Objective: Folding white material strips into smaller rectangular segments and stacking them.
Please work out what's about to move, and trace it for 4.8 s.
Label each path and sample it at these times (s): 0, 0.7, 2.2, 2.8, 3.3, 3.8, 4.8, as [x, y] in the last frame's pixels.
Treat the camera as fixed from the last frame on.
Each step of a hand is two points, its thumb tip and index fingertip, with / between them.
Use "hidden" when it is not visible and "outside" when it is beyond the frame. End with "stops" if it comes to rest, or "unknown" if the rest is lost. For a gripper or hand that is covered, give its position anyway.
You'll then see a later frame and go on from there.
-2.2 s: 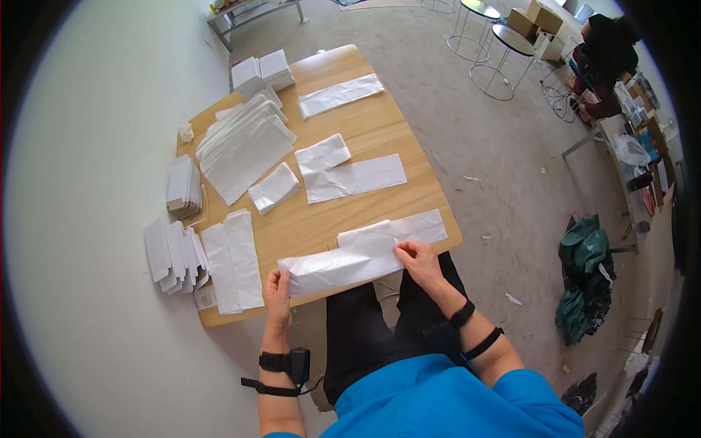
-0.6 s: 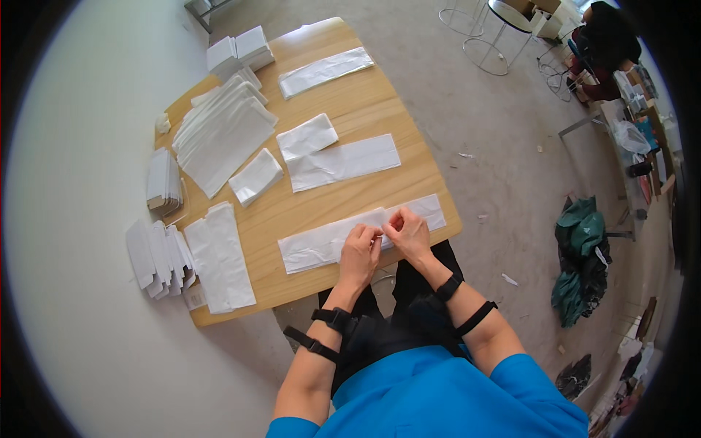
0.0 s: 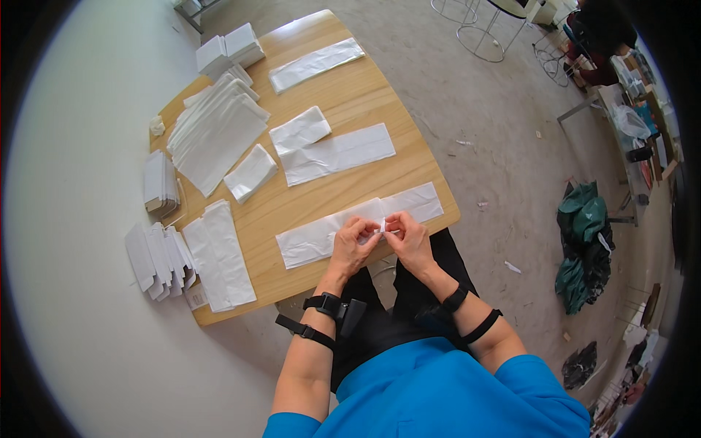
white material strip: [326, 235] [326, 236] [321, 237] [324, 235] [292, 244] [290, 252] [290, 252]
white material strip: [414, 204] [414, 204] [414, 204] [414, 204] [414, 204] [402, 210] [369, 213]
left hand: [379, 234]/[376, 227] [373, 228]/[371, 227] [367, 229]/[364, 231] [368, 228]/[365, 232] [239, 267]/[240, 264] [380, 227]/[380, 214] [343, 219]/[328, 208]
right hand: [388, 232]/[391, 221] [390, 230]/[391, 211] [380, 220]/[384, 189] [397, 221]/[391, 206] [393, 218]/[389, 204] [429, 201]/[438, 196] [360, 230]/[361, 204]

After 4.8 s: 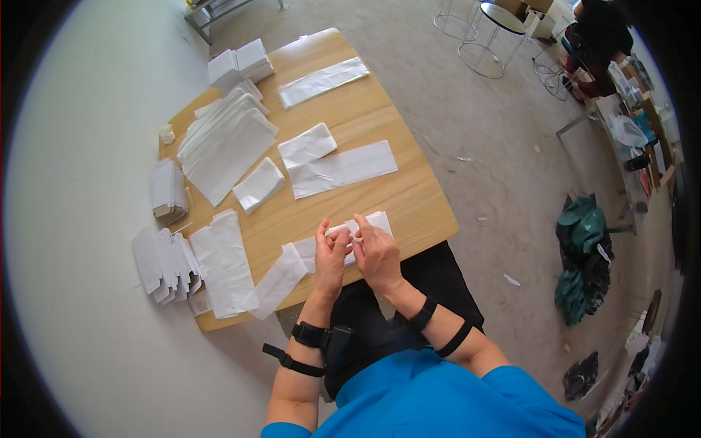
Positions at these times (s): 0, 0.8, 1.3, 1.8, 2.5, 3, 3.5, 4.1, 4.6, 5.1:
white material strip: [294, 262] [294, 262] [294, 262] [294, 262] [307, 251] [332, 239] [379, 223] stops
white material strip: [370, 224] [358, 237] [356, 239] [358, 237] [353, 243] hidden hidden hidden hidden hidden
left hand: [345, 231]/[330, 221] [337, 240]/[315, 226] [335, 244]/[314, 227] [336, 226]/[346, 230] [266, 305]/[272, 307] [315, 279]/[298, 262] [326, 270]/[325, 241] stops
right hand: [361, 241]/[362, 216] [385, 222]/[392, 224] [385, 222]/[393, 224] [378, 213]/[378, 224] [364, 283]/[364, 277] [352, 247]/[358, 227] [409, 219]/[413, 209] [415, 216]/[421, 210] [415, 217]/[420, 210] [435, 212]/[444, 198]

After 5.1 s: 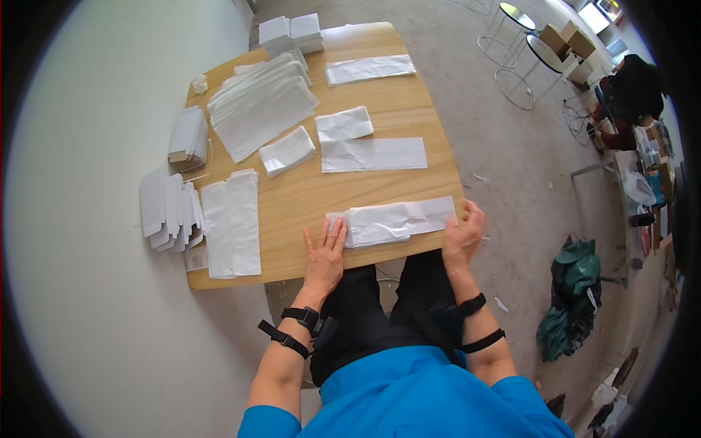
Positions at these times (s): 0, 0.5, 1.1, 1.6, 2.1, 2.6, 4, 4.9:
white material strip: [394, 219] [404, 218] [397, 217] [404, 212] [396, 217] [396, 219] [413, 214] [413, 214]
white material strip: [373, 154] [373, 154] [373, 154] [373, 154] [373, 154] [373, 154] [380, 157] [337, 230]
left hand: [335, 253]/[343, 225] [342, 250]/[345, 227] [312, 235]/[313, 235] [381, 239]/[377, 234] [360, 234]/[359, 225] [360, 238]/[356, 225] [317, 215]/[323, 211] [275, 227]/[283, 212]
right hand: [455, 215]/[466, 203] [372, 225]/[368, 217] [369, 223]/[366, 216] [378, 214]/[381, 222] [391, 214]/[399, 218] [401, 214]/[408, 213] [355, 167]/[360, 164] [395, 207]/[382, 198]

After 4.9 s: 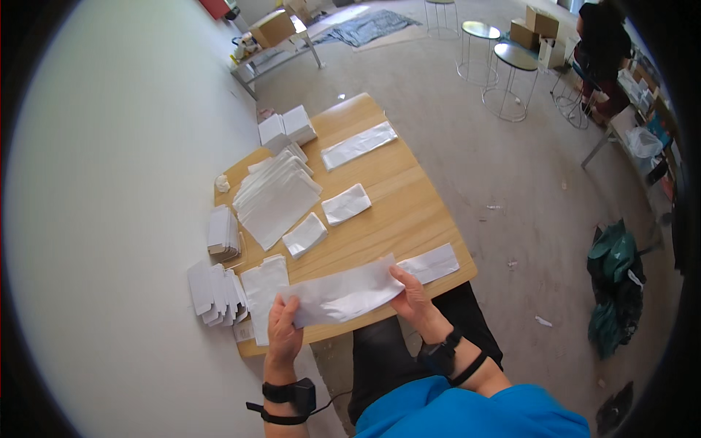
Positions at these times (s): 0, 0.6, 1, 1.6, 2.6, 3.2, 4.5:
white material strip: [342, 295] [371, 381] [375, 374] [364, 297] [371, 289] [370, 289] [365, 289]
left hand: [294, 299]/[299, 287] [317, 383]/[323, 369] [324, 380]/[328, 372] [322, 301]/[322, 302] [328, 294]/[329, 297] [325, 293]/[319, 292] [404, 286]/[401, 284]
right hand: [393, 266]/[383, 261] [426, 365]/[418, 360] [434, 351]/[428, 348] [411, 272]/[419, 269] [410, 270]/[421, 264] [413, 269]/[424, 264] [417, 289]/[420, 290]

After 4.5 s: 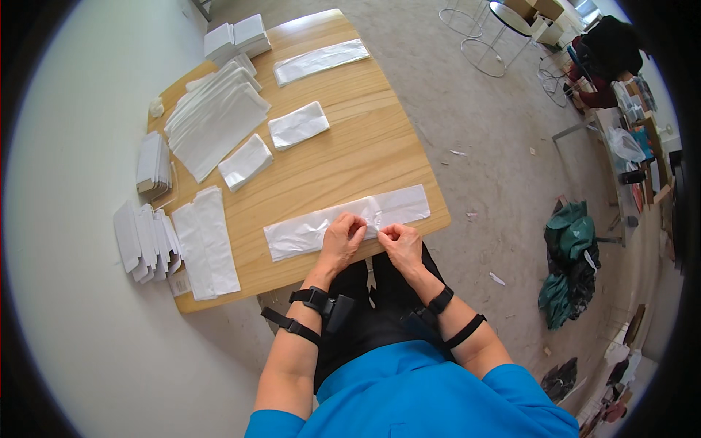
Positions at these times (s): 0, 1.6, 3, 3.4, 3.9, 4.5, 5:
white material strip: [318, 230] [313, 228] hidden hidden [301, 226] [317, 227] [304, 224]
left hand: [365, 228]/[361, 225] [357, 229]/[353, 227] [362, 228]/[360, 225] [388, 242]/[386, 240] [345, 228]/[341, 228] [363, 225]/[359, 223] [281, 222]/[282, 219]
right hand: [380, 233]/[383, 234] [377, 214]/[377, 201] [363, 199]/[342, 215] [402, 214]/[378, 227] [341, 219]/[345, 214] [376, 214]/[374, 202] [382, 211]/[381, 200]

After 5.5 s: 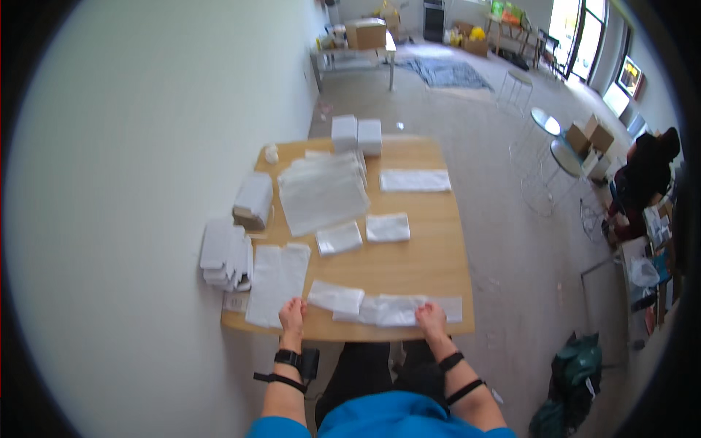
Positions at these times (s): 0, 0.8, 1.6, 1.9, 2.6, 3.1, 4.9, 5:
white material strip: [449, 309] [449, 309] [436, 306] [412, 305] [401, 308] [400, 308] hidden hidden
white material strip: [337, 299] [337, 299] [337, 299] [337, 299] [337, 299] [337, 299] [387, 305] [399, 305]
left hand: [298, 299]/[300, 298] [411, 309]/[413, 305] [413, 313]/[415, 301] [402, 297]/[393, 292] [384, 303]/[369, 287] [381, 307]/[370, 289] [377, 316]/[376, 304] [360, 313]/[362, 292]
right hand: [421, 312]/[425, 306] [428, 313]/[427, 305] [455, 305]/[463, 300] [420, 308]/[428, 295] [427, 305]/[430, 308] [422, 308]/[426, 312] [416, 303]/[416, 303] [430, 302]/[427, 301]

